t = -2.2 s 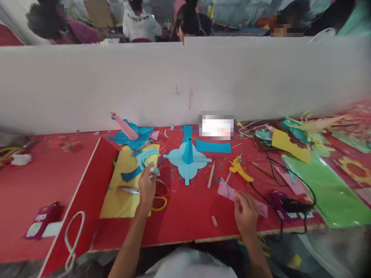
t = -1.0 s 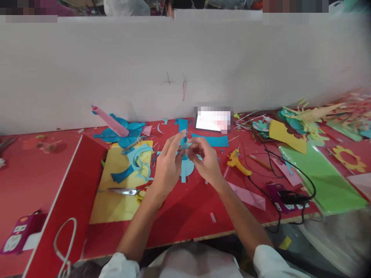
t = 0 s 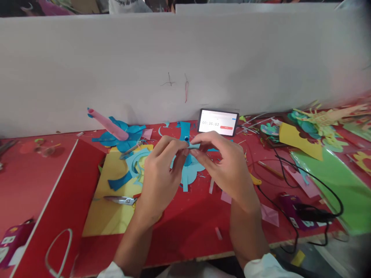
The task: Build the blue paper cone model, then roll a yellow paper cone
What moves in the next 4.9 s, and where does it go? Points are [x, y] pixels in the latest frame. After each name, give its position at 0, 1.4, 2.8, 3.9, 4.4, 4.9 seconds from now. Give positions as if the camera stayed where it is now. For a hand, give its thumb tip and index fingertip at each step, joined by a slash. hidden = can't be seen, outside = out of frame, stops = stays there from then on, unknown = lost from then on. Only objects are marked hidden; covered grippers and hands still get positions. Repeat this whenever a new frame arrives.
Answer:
scissors with yellow and red handles: [132, 202] [132, 202] [144, 193] [204, 177] [205, 177] [202, 180]
small light blue paper piece: [192, 146] [195, 154] [176, 165] [185, 159] [189, 156] [187, 153]
left hand: [184, 149]/[189, 152] [188, 156]/[189, 163] [175, 169]/[172, 163] [192, 162]/[186, 163] [187, 157]/[191, 158] [191, 158]/[183, 162]
right hand: [191, 149]/[191, 148] [196, 156]/[196, 145] [157, 195]/[156, 187] [196, 190]/[196, 185] [197, 187]/[197, 182] [200, 195]/[191, 185]

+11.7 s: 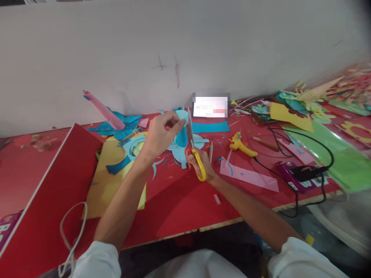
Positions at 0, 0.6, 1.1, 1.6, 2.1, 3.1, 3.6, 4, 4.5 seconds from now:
left hand: [186, 121]/[178, 129] [187, 120]/[179, 128] [184, 122]/[177, 127] [183, 122]/[179, 131] [181, 119]/[177, 130] [182, 121]/[179, 130] [179, 118]/[176, 127] [179, 118]/[175, 127] [182, 122]/[177, 130]

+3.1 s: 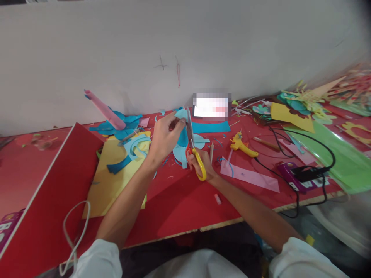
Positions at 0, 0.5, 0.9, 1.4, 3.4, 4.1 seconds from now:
left hand: [183, 121]/[181, 130] [180, 118]/[178, 127] [181, 118]/[176, 127] [183, 121]/[178, 130] [177, 110]/[172, 117] [180, 117]/[177, 117]

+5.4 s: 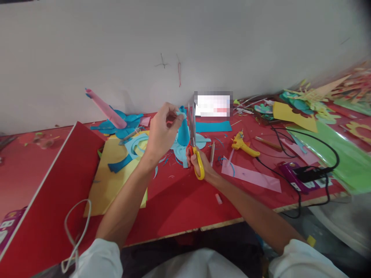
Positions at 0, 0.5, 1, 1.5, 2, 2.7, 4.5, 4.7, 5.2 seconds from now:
small light blue paper piece: [181, 115] [187, 121] [186, 119] [186, 120] [182, 119] [182, 114] [184, 118] stops
left hand: [181, 117]/[179, 118] [185, 124]/[183, 124] [182, 120]/[181, 125] [183, 120]/[182, 124] [178, 117]/[178, 120] [180, 117]/[178, 119] [183, 119]/[181, 124] stops

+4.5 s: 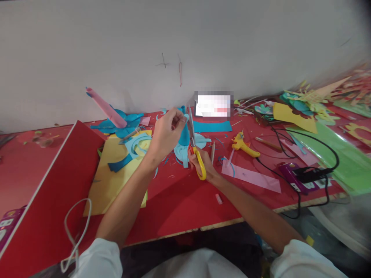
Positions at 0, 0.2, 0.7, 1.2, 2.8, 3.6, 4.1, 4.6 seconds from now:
left hand: [184, 119]/[182, 124] [183, 120]/[182, 123] [182, 118]/[182, 123] [178, 117]/[180, 121] stops

